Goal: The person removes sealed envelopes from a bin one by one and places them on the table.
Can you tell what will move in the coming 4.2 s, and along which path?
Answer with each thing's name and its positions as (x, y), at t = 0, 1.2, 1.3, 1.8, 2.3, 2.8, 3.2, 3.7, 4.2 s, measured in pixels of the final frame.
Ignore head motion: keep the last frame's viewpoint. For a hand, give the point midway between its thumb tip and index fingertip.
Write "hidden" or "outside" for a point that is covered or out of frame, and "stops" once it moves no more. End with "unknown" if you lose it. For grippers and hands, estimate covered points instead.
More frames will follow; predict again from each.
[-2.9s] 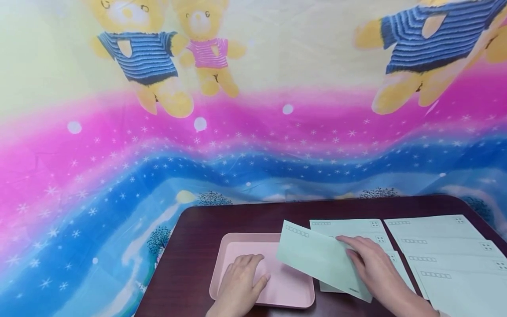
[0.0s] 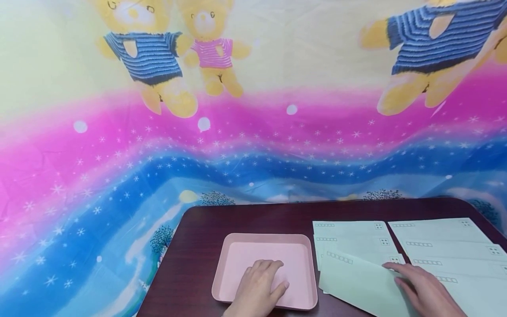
left hand: (288, 275) (306, 286) (307, 287) (310, 288) (314, 286) stops
right hand: (392, 275) (390, 277) (389, 277) (386, 273) (382, 269) (379, 268) stops

